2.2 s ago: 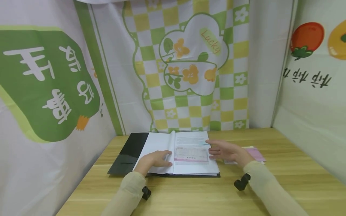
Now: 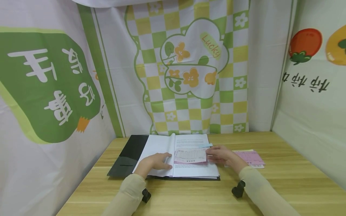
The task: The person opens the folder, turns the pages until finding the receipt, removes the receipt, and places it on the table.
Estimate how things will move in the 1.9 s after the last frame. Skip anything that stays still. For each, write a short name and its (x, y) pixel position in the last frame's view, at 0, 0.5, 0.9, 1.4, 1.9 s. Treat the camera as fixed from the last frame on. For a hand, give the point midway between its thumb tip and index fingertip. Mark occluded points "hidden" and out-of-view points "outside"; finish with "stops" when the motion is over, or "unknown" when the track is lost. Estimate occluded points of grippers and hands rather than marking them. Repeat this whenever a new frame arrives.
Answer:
white receipt: (190, 155) (191, 156) (195, 155) (199, 152) (209, 147)
right hand: (209, 152) (206, 155) (210, 154) (215, 149) (221, 143)

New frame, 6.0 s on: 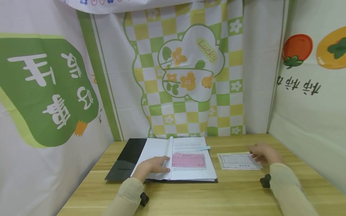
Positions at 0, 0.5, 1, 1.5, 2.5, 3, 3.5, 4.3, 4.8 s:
right hand: (250, 149) (241, 144) (230, 145) (222, 147) (208, 151) (208, 151) (206, 150) (206, 149) (204, 155)

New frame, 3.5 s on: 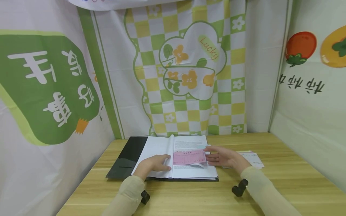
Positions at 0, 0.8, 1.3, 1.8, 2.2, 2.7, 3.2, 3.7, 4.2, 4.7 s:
pink receipt with white backing slip: (190, 158) (190, 158) (190, 158) (190, 157) (192, 157) (196, 157) (200, 154) (203, 147) (208, 147) hidden
right hand: (207, 149) (207, 148) (205, 153) (205, 156) (207, 156) (211, 156) (214, 152) (218, 148) (223, 147) unknown

